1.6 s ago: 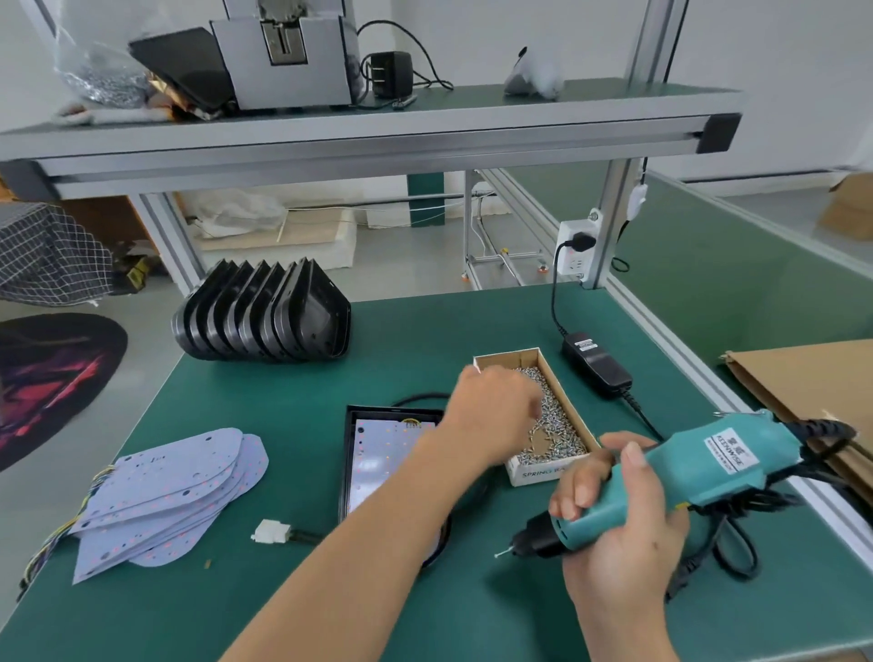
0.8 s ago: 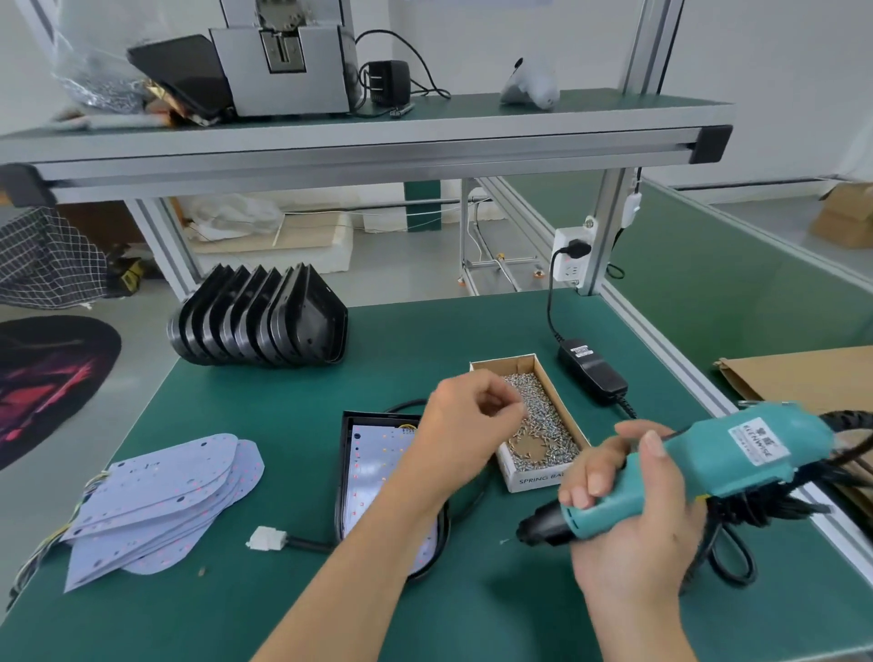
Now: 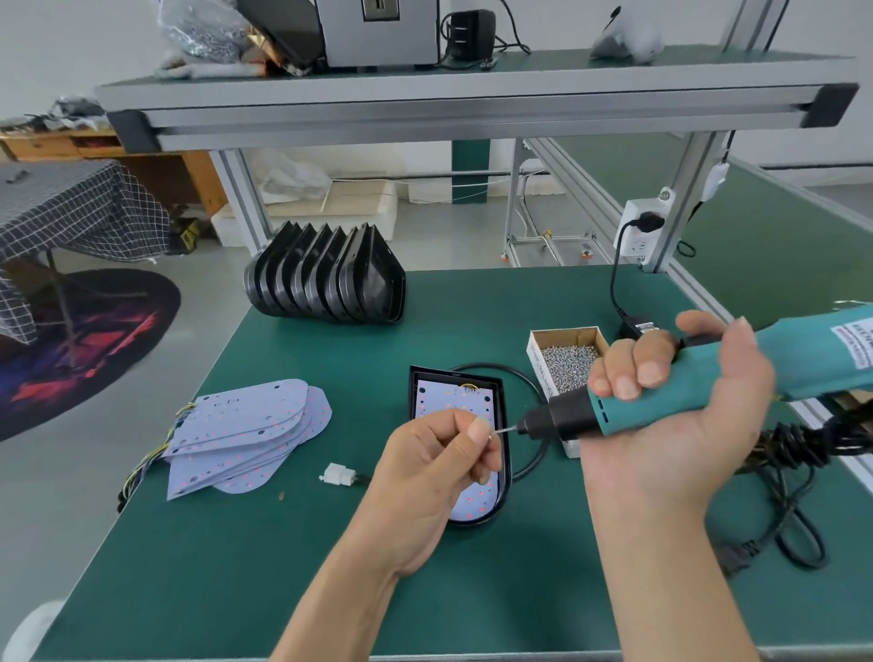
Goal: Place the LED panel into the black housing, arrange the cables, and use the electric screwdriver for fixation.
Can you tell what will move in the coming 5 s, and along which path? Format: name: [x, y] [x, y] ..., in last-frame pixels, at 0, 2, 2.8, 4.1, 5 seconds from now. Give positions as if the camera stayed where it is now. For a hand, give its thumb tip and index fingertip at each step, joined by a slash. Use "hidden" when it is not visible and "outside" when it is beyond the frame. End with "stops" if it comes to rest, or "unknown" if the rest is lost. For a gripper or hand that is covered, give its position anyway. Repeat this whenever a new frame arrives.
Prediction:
teal electric screwdriver: [709, 378] [691, 363] [607, 341] [597, 339] [594, 338]
small silver screw: [490, 434] [499, 405] [492, 406] [490, 405] hidden
left hand: [488, 424]/[494, 450] [432, 393]/[402, 375] [451, 418]/[419, 413] stops
right hand: [715, 327]/[673, 327] [676, 328]/[659, 328] [575, 318]/[570, 328] [557, 314]/[555, 328] [552, 317]/[551, 327]

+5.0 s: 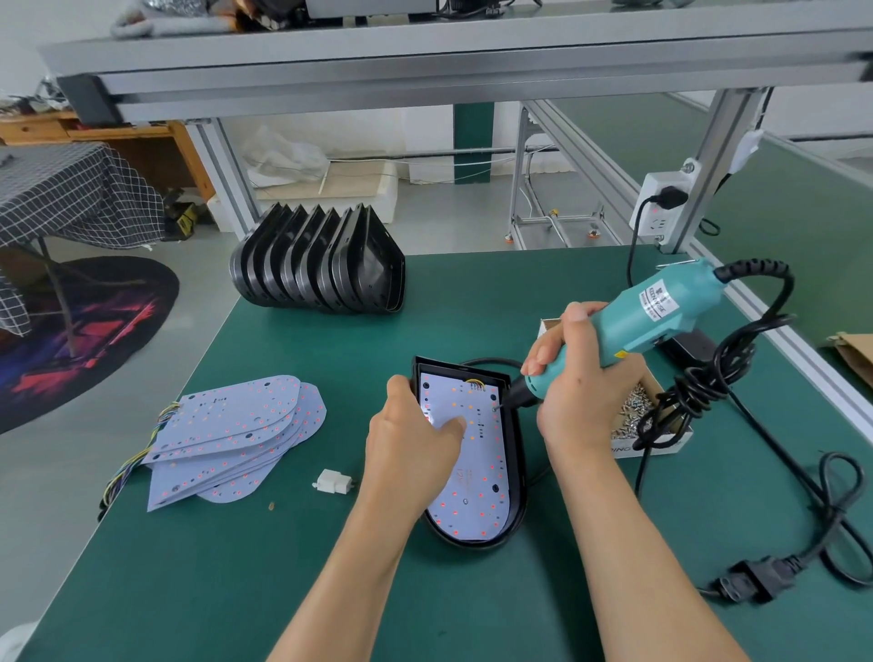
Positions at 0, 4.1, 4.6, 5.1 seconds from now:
teal electric screwdriver: [618, 332] hidden hidden [668, 339]
small silver screw: hidden [494, 422] [494, 423] [461, 392]
left hand: [454, 412]/[420, 407] [475, 415]/[517, 431] [468, 414]/[512, 422] [401, 410]/[382, 408]

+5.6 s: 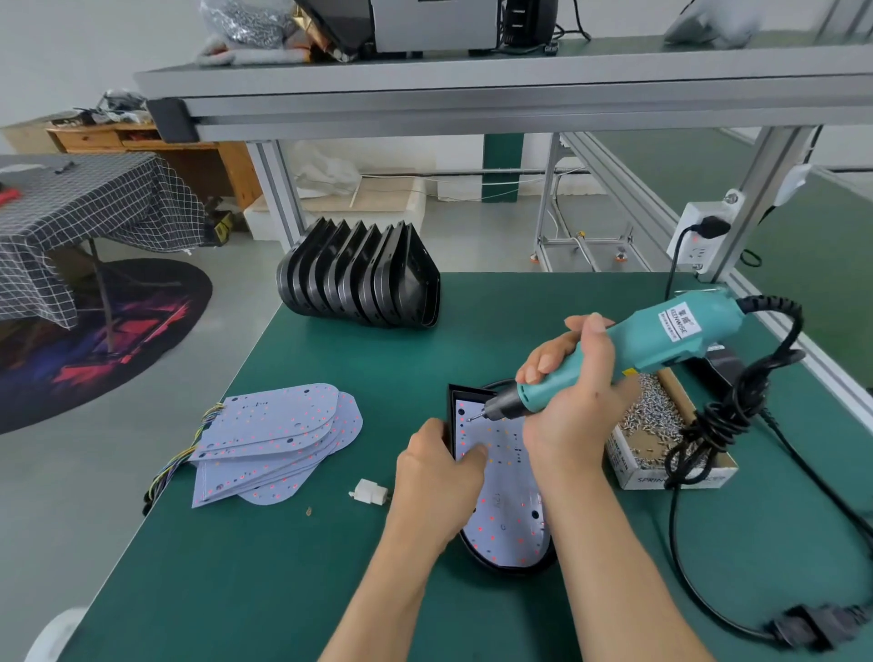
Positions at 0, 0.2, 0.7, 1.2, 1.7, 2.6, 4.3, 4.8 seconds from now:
teal electric screwdriver: [621, 352] [616, 354] [616, 350] [620, 344] [619, 347] [640, 341] [597, 493] [666, 555]
black housing with fitted LED panel: [501, 478] [501, 478] [501, 478] [501, 478] [501, 478] [498, 481] [434, 472] [482, 455]
left hand: [476, 443]/[457, 458] [476, 441]/[458, 456] [477, 439]/[460, 453] [470, 438]/[456, 455] [472, 440]/[458, 457] [467, 443]/[451, 463] [371, 438]/[369, 385] [418, 422]/[428, 379]
right hand: [582, 321]/[568, 332] [578, 324]/[564, 334] [575, 320]/[560, 331] [564, 313]/[564, 332] [563, 313]/[561, 333] [576, 308]/[565, 317] [573, 494]/[606, 467] [506, 524]/[518, 485]

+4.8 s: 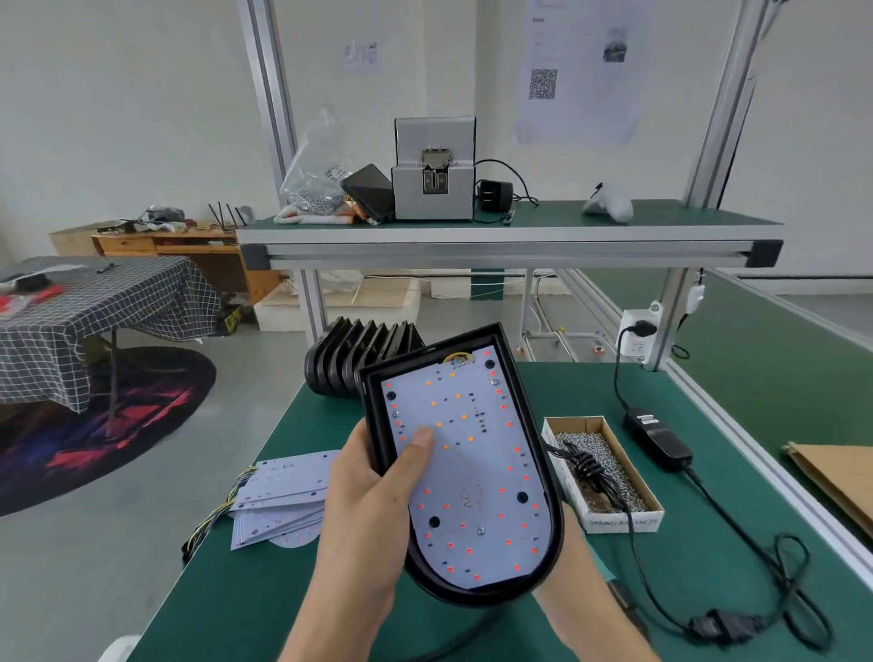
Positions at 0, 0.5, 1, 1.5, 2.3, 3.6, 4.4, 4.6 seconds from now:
black housing with fitted LED panel: [462, 463] [446, 458] [466, 447] [500, 459] [489, 475] outside outside outside
left hand: [427, 437]/[432, 416] [416, 430]/[419, 410] [434, 429]/[471, 431] [456, 431]/[507, 435] [455, 432]/[470, 435] [831, 541]/[830, 532] outside outside
right hand: [476, 499]/[482, 476] [499, 463]/[488, 452] [484, 494]/[493, 468] [199, 609]/[212, 602] [564, 428]/[499, 429] outside outside outside

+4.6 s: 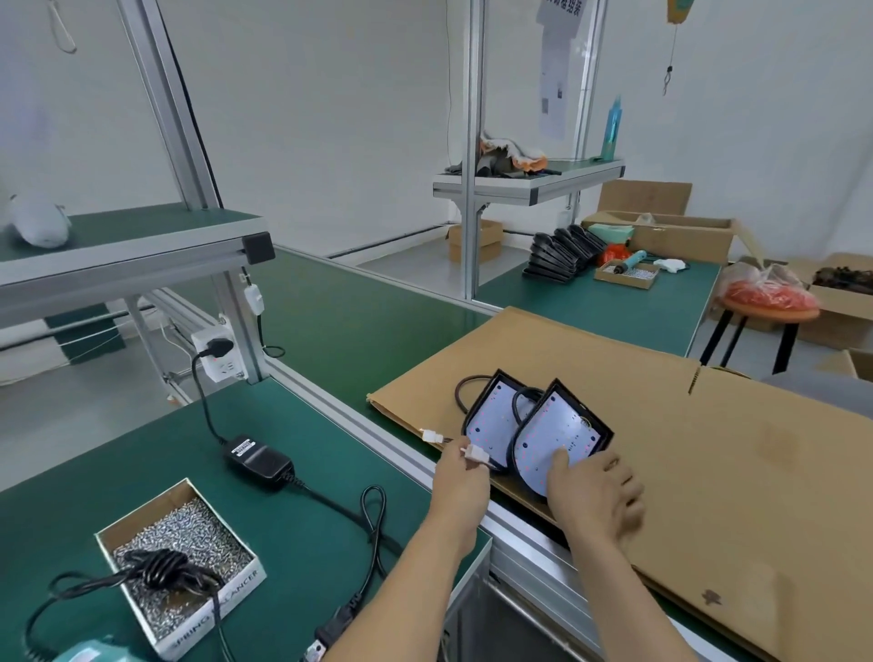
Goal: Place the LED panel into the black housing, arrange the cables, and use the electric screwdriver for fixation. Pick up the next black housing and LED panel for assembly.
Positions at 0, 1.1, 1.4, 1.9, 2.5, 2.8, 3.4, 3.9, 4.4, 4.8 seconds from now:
black housing with fitted LED panel: [557, 440] [417, 467] hidden hidden hidden hidden hidden hidden hidden hidden
left hand: [478, 472]/[481, 442] outside outside outside outside outside outside unknown
right hand: [568, 451]/[614, 463] [35, 642]/[19, 612] outside outside outside outside outside outside outside outside

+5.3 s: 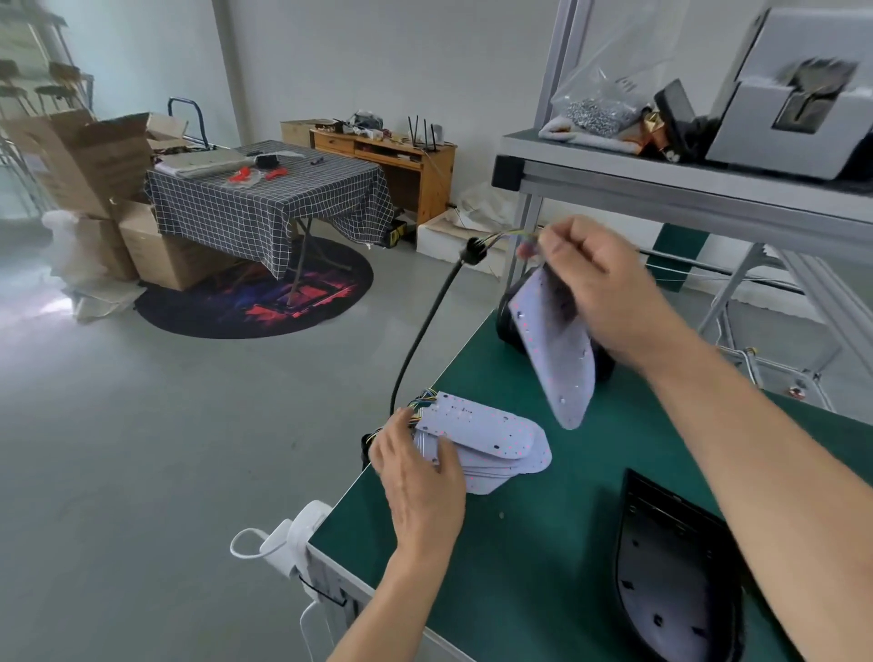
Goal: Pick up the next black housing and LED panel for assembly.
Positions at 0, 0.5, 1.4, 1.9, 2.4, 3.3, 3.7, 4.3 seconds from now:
empty black housing: [678, 573] [678, 573] [678, 573] [678, 573] [699, 575] [743, 525] outside outside
white LED panel with cable: [554, 341] [643, 427] [871, 647] [806, 641] [779, 629] outside outside outside
left hand: [439, 442]/[412, 410] [353, 373]/[358, 394] [690, 370]/[681, 424] [668, 462]/[613, 485] [652, 514]/[652, 503] [699, 466]/[692, 454] [692, 518]/[688, 558] [619, 537]/[601, 545]

